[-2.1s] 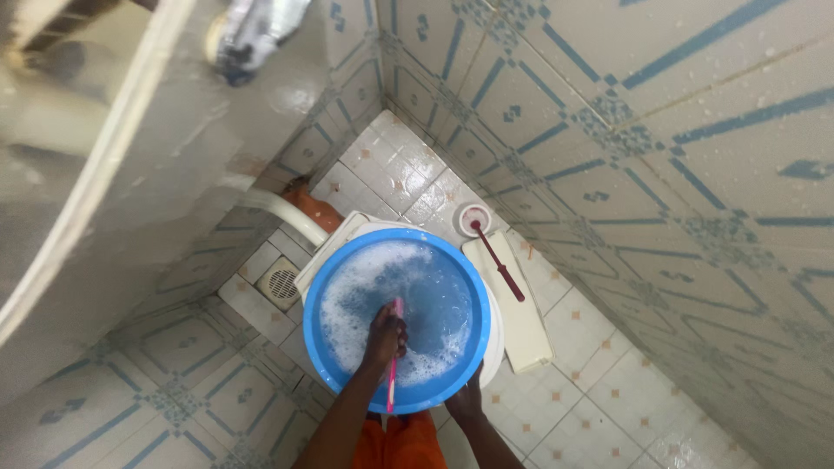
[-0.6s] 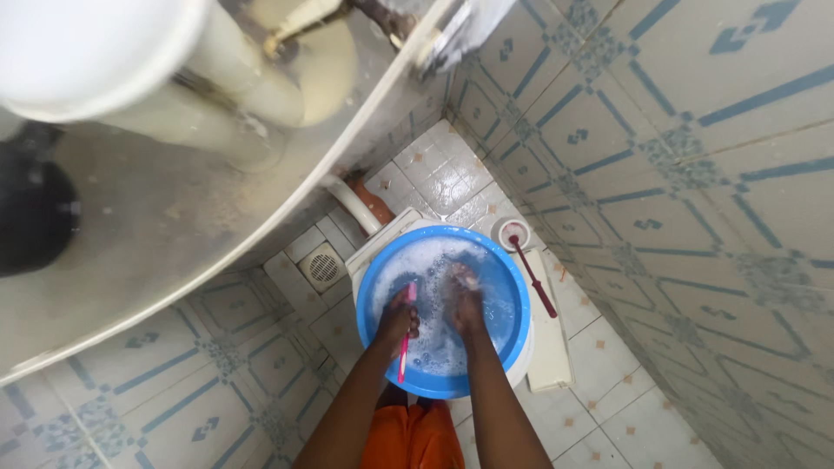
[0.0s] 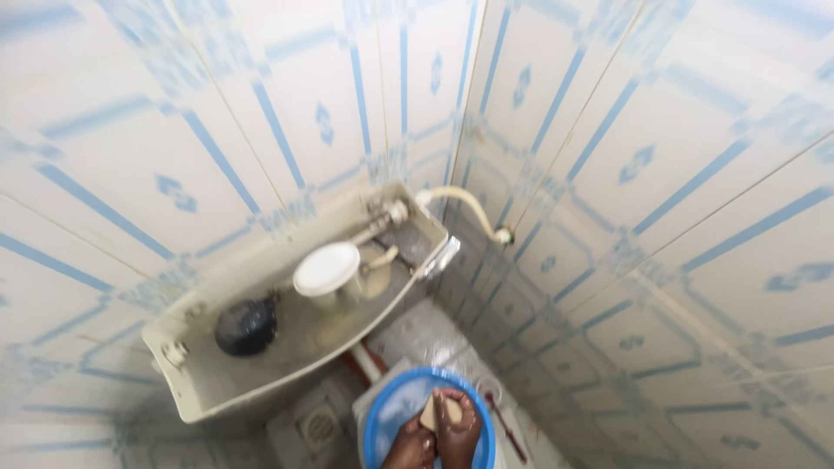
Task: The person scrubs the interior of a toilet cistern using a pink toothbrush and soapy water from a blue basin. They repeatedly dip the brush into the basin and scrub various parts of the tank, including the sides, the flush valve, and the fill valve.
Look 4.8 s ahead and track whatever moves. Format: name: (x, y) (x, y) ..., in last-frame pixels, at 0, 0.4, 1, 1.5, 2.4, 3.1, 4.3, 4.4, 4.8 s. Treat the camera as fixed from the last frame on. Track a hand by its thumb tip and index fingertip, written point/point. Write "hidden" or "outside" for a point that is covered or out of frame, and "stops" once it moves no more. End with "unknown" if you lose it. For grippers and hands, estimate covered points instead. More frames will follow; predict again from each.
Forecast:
pink toothbrush: hidden hidden hidden (412, 417) (409, 403) (416, 427) (399, 404) stops
beige bar of soap: (440, 412) (444, 418) (445, 388) (450, 358) (447, 340) (451, 330) (434, 335) (438, 325) (434, 333)
left hand: (432, 428)/(440, 401) (472, 405)/(482, 386) (442, 391)/(453, 383) (435, 374)/(448, 368) (431, 370)/(441, 345) (436, 377)/(438, 342) (430, 365)/(438, 365) stops
right hand: (439, 397)/(445, 394) (428, 393)/(432, 389) (435, 372)/(439, 363) (439, 345)/(440, 331) (465, 310)/(456, 311) (437, 321)/(445, 314) (422, 347)/(425, 333) (424, 342)/(427, 326) (420, 345)/(422, 333)

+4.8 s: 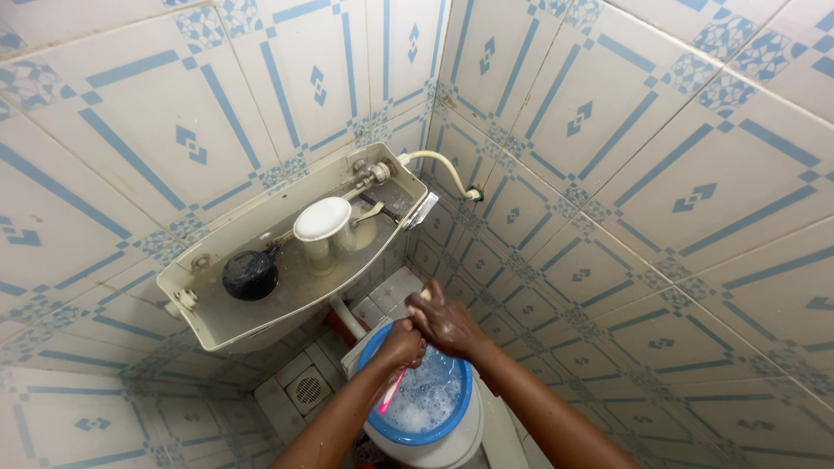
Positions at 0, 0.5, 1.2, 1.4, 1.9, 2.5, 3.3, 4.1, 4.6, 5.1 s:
pink toothbrush: (401, 370) (399, 372) (412, 365) (415, 363) (427, 379) (434, 374) (369, 234) (373, 151) (365, 134) (359, 140)
beige bar of soap: (424, 298) (428, 292) (430, 302) (442, 308) (492, 421) hidden hidden hidden hidden hidden
left hand: (424, 329)/(430, 328) (421, 325)/(431, 327) (414, 337)/(426, 323) (420, 340)/(426, 324) (428, 343)/(437, 337) (433, 348)/(441, 345) (368, 232)/(379, 230) (344, 191)/(361, 197) (339, 184)/(357, 188) (337, 187)/(356, 192)
right hand: (413, 307)/(413, 301) (416, 303)/(414, 295) (425, 294)/(428, 290) (452, 289)/(440, 304) (492, 394)/(493, 393) (473, 395)/(468, 396) (388, 244)/(387, 252) (390, 113)/(388, 136) (390, 99)/(389, 124) (385, 110)/(385, 133)

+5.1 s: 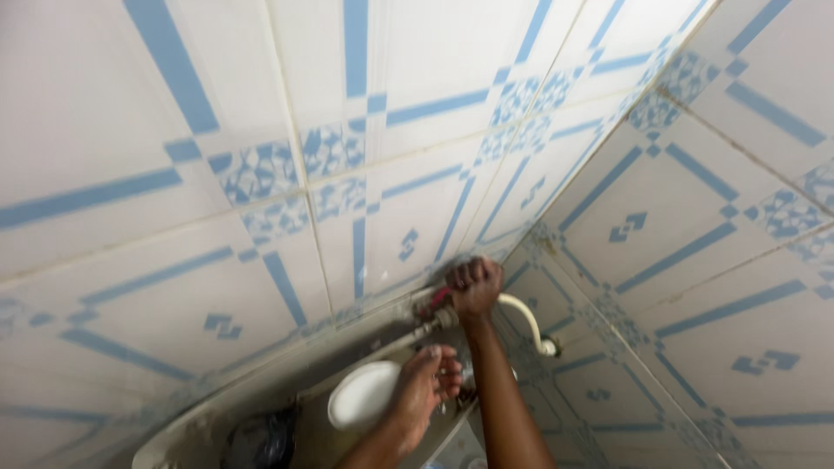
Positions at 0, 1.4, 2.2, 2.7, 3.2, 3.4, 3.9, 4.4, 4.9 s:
pink toothbrush: (459, 288) (450, 284) (454, 312) (461, 291) (465, 288) (459, 290) (448, 292) (449, 288) (462, 297)
left hand: (435, 358)/(450, 363) (429, 354)/(445, 359) (408, 356)/(427, 359) (400, 353)/(417, 356) (418, 358)/(435, 361) (414, 359)/(432, 361) (382, 343)/(399, 343) (378, 340)/(394, 340) (374, 342)/(390, 341)
right hand: (498, 266)/(491, 289) (509, 259)/(492, 283) (491, 272)/(478, 294) (528, 271)/(513, 282) (531, 259)/(513, 277) (517, 255)/(500, 276) (511, 254)/(496, 275) (507, 260)/(493, 282) (510, 256)/(487, 280)

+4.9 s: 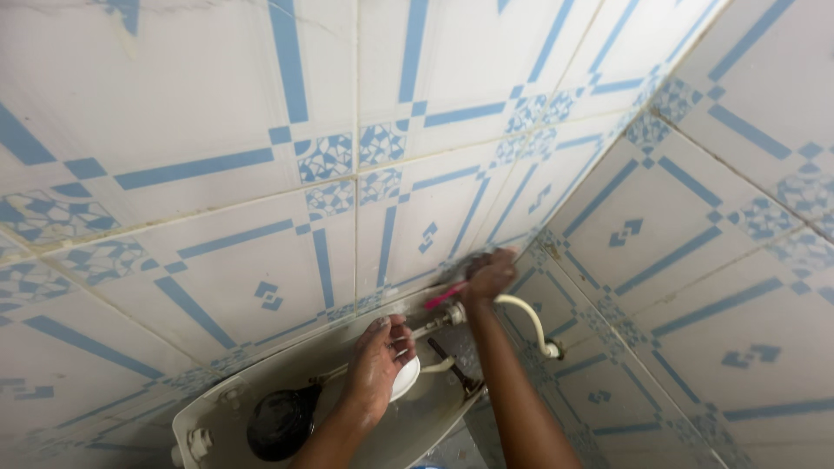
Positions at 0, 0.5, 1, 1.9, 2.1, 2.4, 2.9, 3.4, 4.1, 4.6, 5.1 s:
pink toothbrush: (465, 285) (476, 294) (473, 285) (490, 267) (507, 293) (476, 278) (481, 283) (481, 275) (480, 311) (415, 330) (375, 325)
left hand: (385, 323)/(399, 323) (382, 322)/(397, 322) (383, 323)/(397, 323) (446, 287)/(450, 286) (451, 305)/(456, 282) (412, 309)/(418, 301) (404, 320)/(413, 320) (407, 314)/(419, 315) (399, 317)/(410, 321) (420, 317)/(423, 334) (372, 338)/(365, 338)
right hand: (510, 246)/(488, 269) (524, 259)/(504, 275) (523, 252)/(503, 272) (546, 249)/(518, 265) (569, 280)/(526, 295) (543, 254)/(510, 272) (526, 269)/(500, 276) (522, 264)/(502, 264) (530, 308)/(507, 303) (397, 369)/(385, 367) (454, 424)/(456, 427)

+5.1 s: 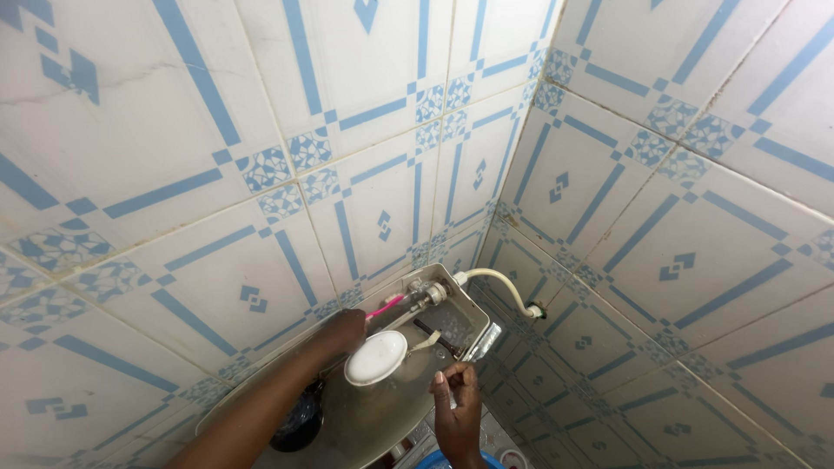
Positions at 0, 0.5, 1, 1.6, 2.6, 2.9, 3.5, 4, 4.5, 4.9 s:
pink toothbrush: (369, 317) (389, 307) (388, 314) (365, 320) (375, 318) (371, 315) (376, 313) (393, 311) (382, 320) (381, 313)
left hand: (368, 328)/(363, 330) (403, 316)/(401, 318) (388, 332)/(390, 335) (358, 326)/(356, 327) (380, 335)/(377, 346) (384, 330)/(380, 341) (377, 327)/(373, 338) (394, 322)/(390, 335) (384, 331)/(380, 344) (385, 324)/(382, 337)
right hand: (439, 378)/(442, 381) (438, 399)/(444, 404) (450, 392)/(455, 396) (438, 402)/(443, 408) (454, 414)/(459, 423) (468, 413)/(473, 422) (468, 417)/(474, 424) (466, 417)/(471, 424) (450, 357)/(458, 354) (446, 367)/(453, 367)

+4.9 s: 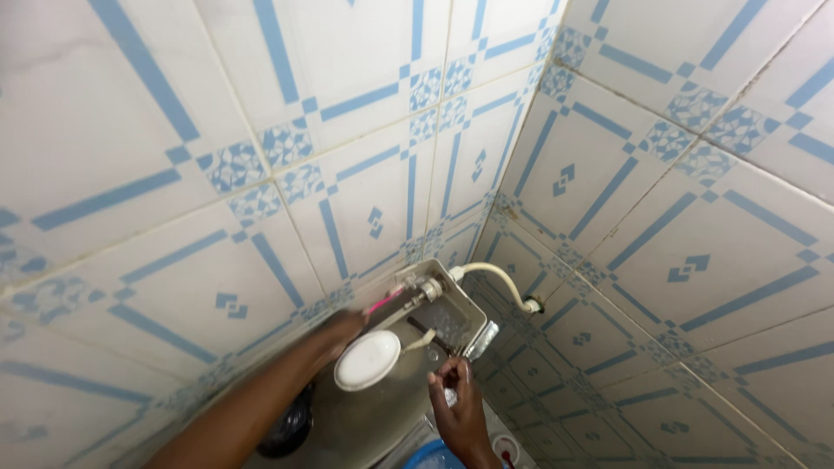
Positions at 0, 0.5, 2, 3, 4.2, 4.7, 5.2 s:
pink toothbrush: (366, 311) (383, 316) (456, 254) (460, 261) (490, 294) (454, 314) (414, 321)
left hand: (370, 323)/(366, 336) (385, 315)/(383, 330) (445, 393)/(432, 366) (438, 399)/(433, 382) (434, 394)/(437, 384) (446, 292)/(463, 298) (406, 300)/(422, 306)
right hand: (432, 374)/(439, 374) (430, 394)/(437, 394) (465, 251)/(469, 250) (469, 265)/(473, 259) (496, 300)/(510, 312) (456, 308)/(454, 311) (460, 315)/(455, 319)

